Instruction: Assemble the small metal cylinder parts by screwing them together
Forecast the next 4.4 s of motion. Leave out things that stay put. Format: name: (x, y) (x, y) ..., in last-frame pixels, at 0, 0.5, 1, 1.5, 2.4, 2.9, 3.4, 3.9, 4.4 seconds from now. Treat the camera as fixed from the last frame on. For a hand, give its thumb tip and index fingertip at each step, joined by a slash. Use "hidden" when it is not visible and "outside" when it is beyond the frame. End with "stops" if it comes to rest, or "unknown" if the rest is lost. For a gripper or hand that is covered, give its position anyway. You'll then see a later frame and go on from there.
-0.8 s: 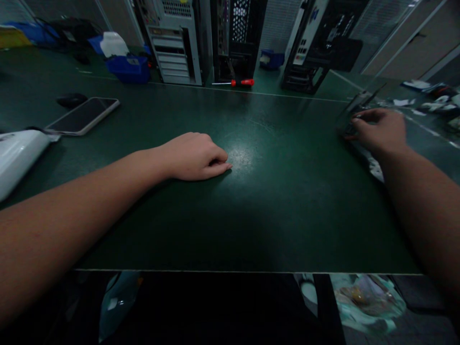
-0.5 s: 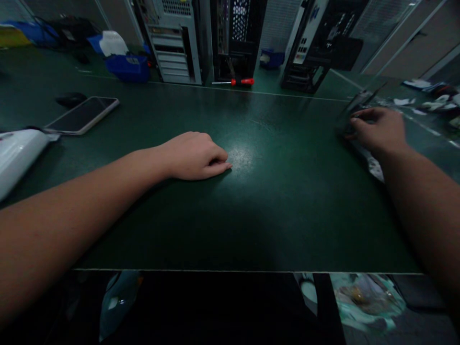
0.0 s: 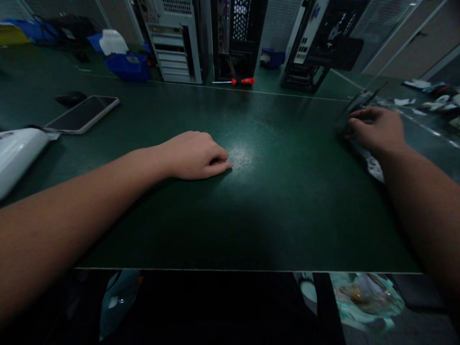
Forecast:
small black cylinder with silver top: (348, 128) (346, 127) (344, 125) (342, 123) (339, 126) (332, 126) stops
right hand: (349, 124)/(349, 118) (333, 136)/(329, 131) (337, 131)/(329, 131) (335, 129)/(334, 119) (324, 127)/(331, 122) (323, 126)/(324, 118) (325, 137)/(333, 134) (324, 136)/(329, 131) (333, 138)/(332, 130)

